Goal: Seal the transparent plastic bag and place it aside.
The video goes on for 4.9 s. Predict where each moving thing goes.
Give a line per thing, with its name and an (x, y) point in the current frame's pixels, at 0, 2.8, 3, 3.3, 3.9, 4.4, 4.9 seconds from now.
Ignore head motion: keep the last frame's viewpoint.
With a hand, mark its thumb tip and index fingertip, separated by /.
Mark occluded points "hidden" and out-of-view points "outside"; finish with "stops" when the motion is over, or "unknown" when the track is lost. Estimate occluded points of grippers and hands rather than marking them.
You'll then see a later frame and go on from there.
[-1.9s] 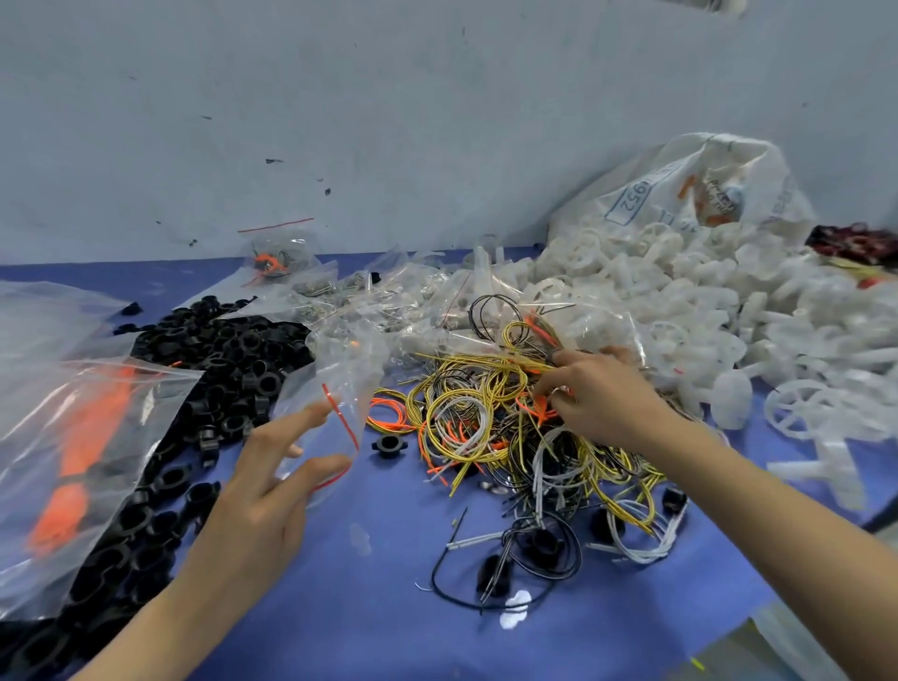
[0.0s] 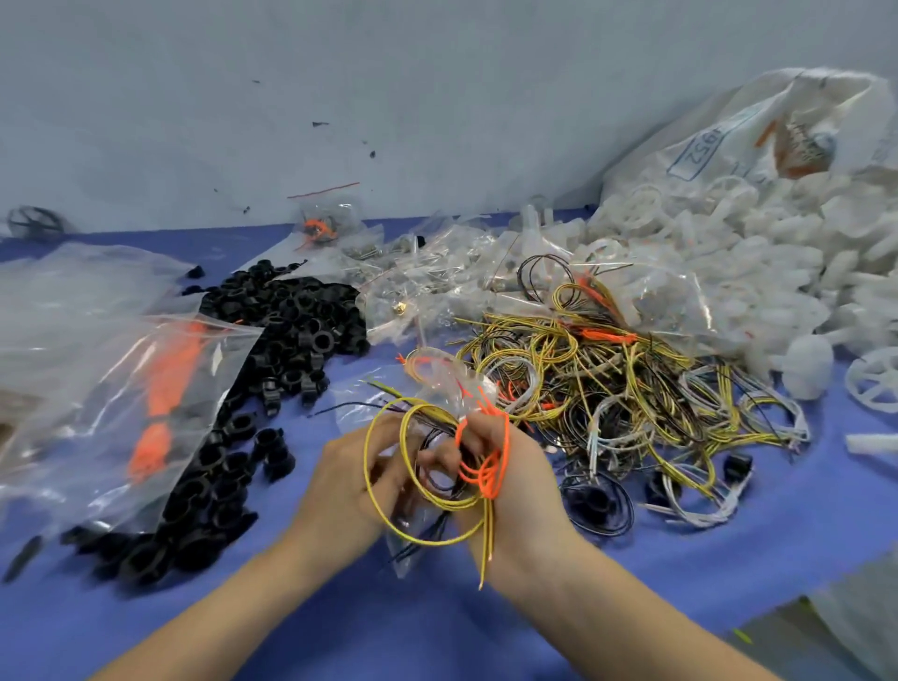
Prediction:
clear zip bag with red seal: (428, 435) (483, 483) (439, 452) (403, 451) (418, 458) stops
coiled yellow wire and orange tie bundle: (442, 470) (417, 462) (384, 434) (387, 449) stops
small clear packet of metal parts: hidden hidden hidden (465, 288) (472, 269) (664, 297) (656, 348)
left hand: (424, 441)/(434, 441) (457, 515)/(440, 380) (420, 452)/(416, 366) (443, 321)/(441, 336) (435, 264)/(442, 271) (538, 280)/(564, 275) (481, 369)/(547, 378)

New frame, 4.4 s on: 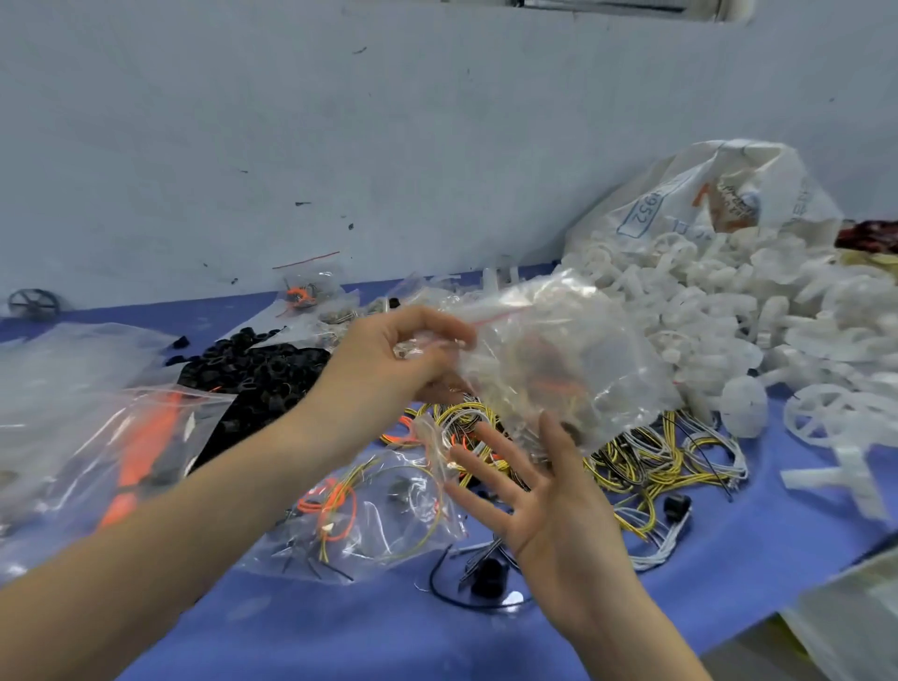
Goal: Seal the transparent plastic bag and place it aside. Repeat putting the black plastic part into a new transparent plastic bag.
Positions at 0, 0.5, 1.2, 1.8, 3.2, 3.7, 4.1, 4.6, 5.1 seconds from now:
clear zip bag with red seal: (368, 513) (368, 513) (391, 488) (406, 503) (405, 474) (375, 472) (377, 487) (388, 488) (387, 494)
coiled yellow wire and orange tie bundle: (334, 508) (334, 508) (370, 509) (375, 546) (352, 519) (328, 534) (320, 532) (332, 530) (334, 530)
small clear packet of metal parts: (561, 358) (572, 400) (447, 432) (406, 494) (388, 496) (347, 499) (353, 508) (361, 501) (363, 507)
white plastic spoked wheel: hidden hidden hidden hidden (705, 416) (753, 395) (681, 397) (567, 400) (414, 404)
white plastic spoked wheel: hidden hidden hidden hidden hidden (793, 395) (740, 400) (656, 409) (539, 422)
left hand: (455, 348)/(472, 344) (426, 425)/(488, 431) (418, 375)/(428, 384) (444, 368)/(451, 394) (436, 359)/(438, 365) (374, 349)/(357, 371) (404, 367)/(409, 384) (373, 362)/(380, 383) (359, 357)/(362, 393)
right hand: (539, 416)/(524, 398) (592, 399)/(545, 394) (452, 398)/(459, 425) (425, 465)/(409, 459) (672, 401)/(687, 390) (803, 362)/(779, 361) unknown

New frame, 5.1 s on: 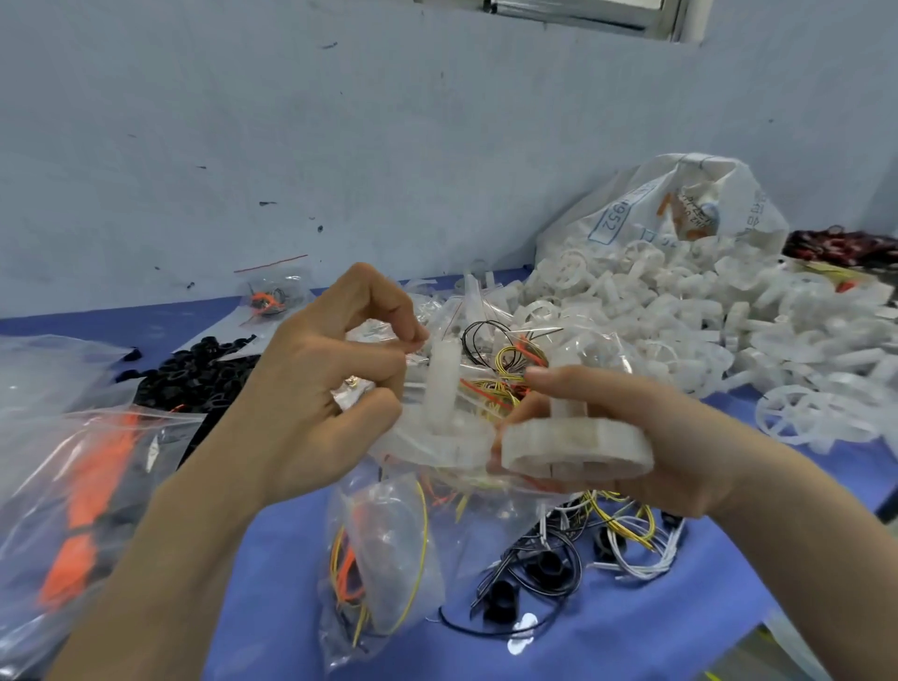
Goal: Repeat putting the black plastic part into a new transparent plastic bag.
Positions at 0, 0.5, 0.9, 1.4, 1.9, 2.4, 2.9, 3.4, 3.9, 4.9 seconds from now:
clear zip bag with red seal: (407, 527) (415, 530) (426, 527) (408, 540) (421, 504) (442, 502) (442, 446) (447, 468) (456, 485) (454, 494)
coiled yellow wire and orange tie bundle: (354, 573) (368, 579) (387, 638) (353, 639) (364, 600) (371, 593) (386, 563) (388, 574) (388, 597) (390, 604)
small clear packet of metal parts: (393, 548) (410, 556) (428, 625) (406, 633) (420, 611) (430, 603) (461, 563) (464, 577) (465, 594) (464, 600)
white plastic spoked wheel: (438, 428) (433, 453) (442, 569) (421, 583) (414, 571) (435, 552) (453, 524) (457, 535) (459, 555) (458, 563)
white plastic spoked wheel: (575, 444) (554, 456) (538, 344) (438, 548) (415, 533) (440, 522) (454, 494) (456, 510) (459, 527) (461, 534)
left hand: (383, 380)/(381, 418) (401, 404)/(396, 437) (389, 342)/(421, 366) (411, 352)/(436, 381) (383, 324)/(424, 320) (371, 393)/(375, 395) (315, 308)/(324, 273) (355, 344)/(346, 372) (390, 368)/(376, 386) (410, 365)/(398, 384)
right hand: (520, 399)/(496, 440) (476, 434)/(487, 453) (519, 269)/(470, 336) (420, 309)/(415, 320) (508, 436)/(526, 415) (537, 409)/(539, 402) (564, 346)/(553, 320) (558, 361)/(535, 300) (449, 378)/(441, 334) (412, 379)/(410, 373)

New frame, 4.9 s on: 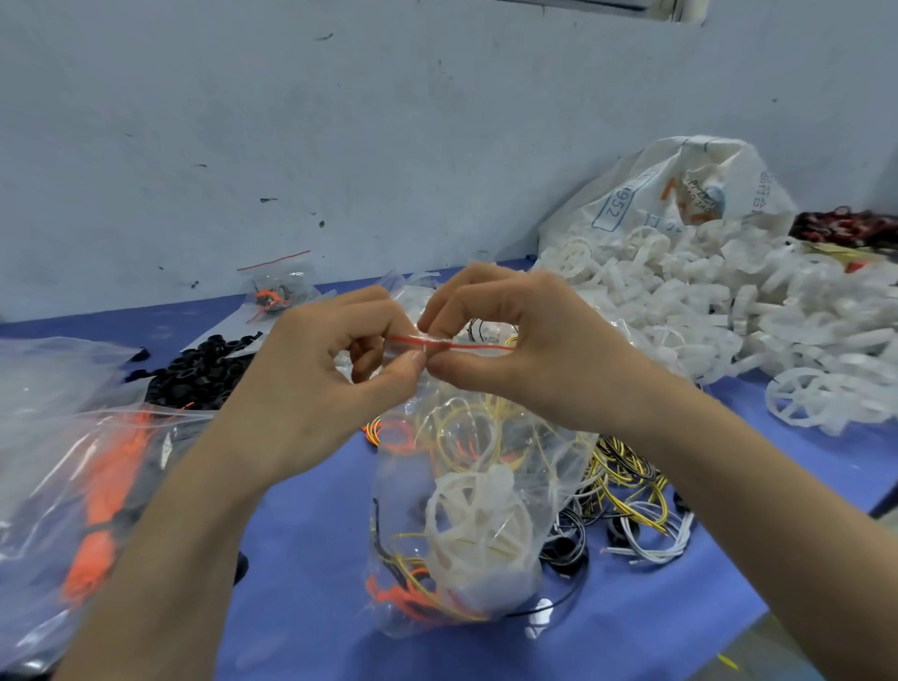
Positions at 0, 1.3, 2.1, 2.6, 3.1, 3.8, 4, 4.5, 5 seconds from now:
clear zip bag with red seal: (470, 480) (458, 491) (458, 483) (453, 485) (453, 496) stops
coiled yellow wire and orange tie bundle: (411, 590) (406, 594) (398, 589) stops
small clear packet of metal parts: (484, 584) (487, 594) (486, 601) (481, 603) (479, 609) stops
white plastic spoked wheel: (478, 520) (478, 534) (473, 537) (471, 537) (472, 545) stops
left hand: (422, 352)/(410, 373) (450, 373)/(436, 391) (416, 359)/(385, 387) (413, 367)/(395, 394) (440, 388)/(424, 398) (438, 396)/(430, 412) (432, 395)/(424, 407) (437, 391)/(420, 409) (437, 388)/(398, 413)
right hand: (424, 368)/(422, 362) (460, 381)/(469, 382) (492, 380)/(514, 386) (493, 387)/(493, 387) (468, 397)/(469, 402) (462, 394)/(462, 394) (477, 393)/(482, 396) (492, 394)/(541, 398) (526, 400)/(539, 405)

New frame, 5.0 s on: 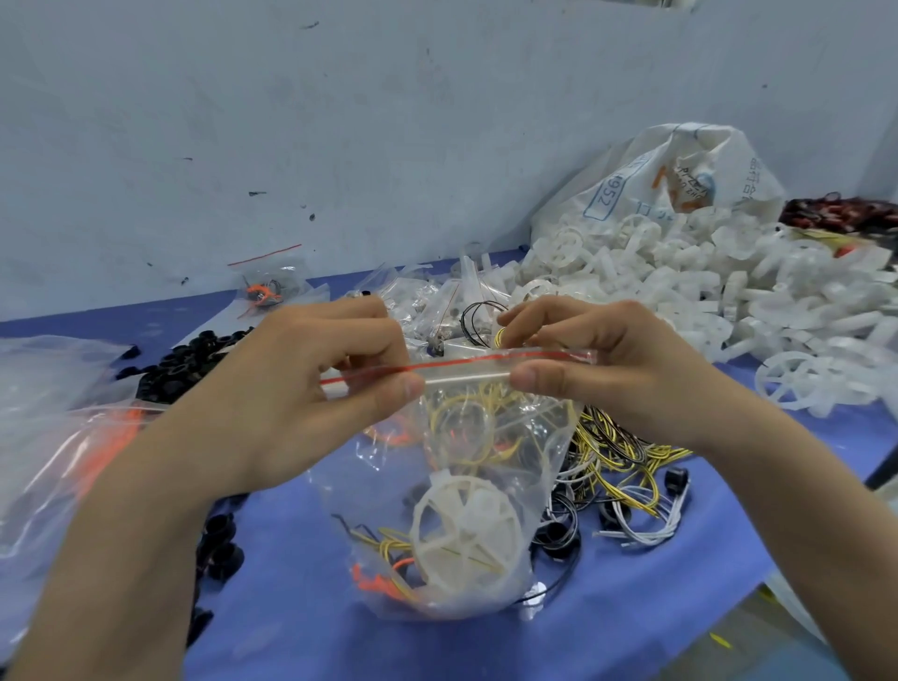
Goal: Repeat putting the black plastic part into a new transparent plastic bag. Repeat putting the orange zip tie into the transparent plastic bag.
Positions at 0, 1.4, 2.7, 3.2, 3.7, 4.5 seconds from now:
clear zip bag with red seal: (443, 486) (431, 473) (271, 263) hidden hidden (307, 276)
coiled yellow wire and orange tie bundle: (384, 570) hidden (300, 326) hidden hidden (344, 273)
small clear packet of metal parts: (470, 597) (459, 582) hidden hidden hidden hidden
white plastic spoked wheel: (464, 532) (448, 518) (262, 266) hidden hidden hidden
clear zip bag with red seal: (56, 484) (56, 484) (56, 484) (56, 484) (56, 484) (185, 408)
left hand: (424, 374)/(386, 400) (385, 351)/(371, 367) (107, 189)/(113, 188) unknown
right hand: (514, 385)/(528, 391) (470, 376)/(470, 376) (491, 511)/(482, 512) unknown

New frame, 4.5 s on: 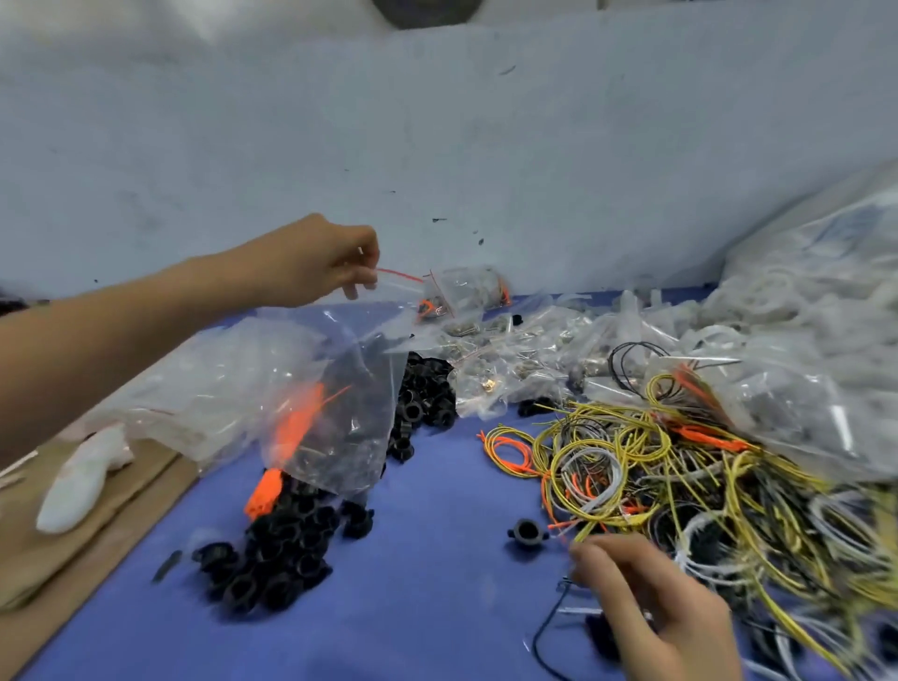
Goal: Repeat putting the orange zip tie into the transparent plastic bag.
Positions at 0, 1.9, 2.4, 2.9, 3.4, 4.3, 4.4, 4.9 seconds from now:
clear zip bag with red seal: (344, 393) (496, 440) (513, 459) (489, 471) (490, 468) (486, 456) (487, 456) (490, 463)
black plastic ring part: (606, 635) (478, 517) (527, 535) (519, 530) (507, 534) (502, 522) (501, 522) (508, 529)
coiled yellow wire: hidden hidden hidden hidden (669, 460) (634, 479) (634, 482) (654, 474)
left hand: (372, 272)/(366, 272) (472, 510)/(507, 466) (505, 556)/(546, 487) (489, 536)/(521, 478) (482, 528)/(510, 468) (474, 518)/(495, 452) (473, 517)/(495, 452) (481, 519)/(506, 459)
right hand: (566, 551)/(566, 562) (467, 509)/(466, 492) (524, 524)/(529, 508) (603, 434)/(592, 424) (659, 420)/(656, 414) (611, 475)/(639, 473) (628, 478)/(643, 479) (639, 436)/(633, 403)

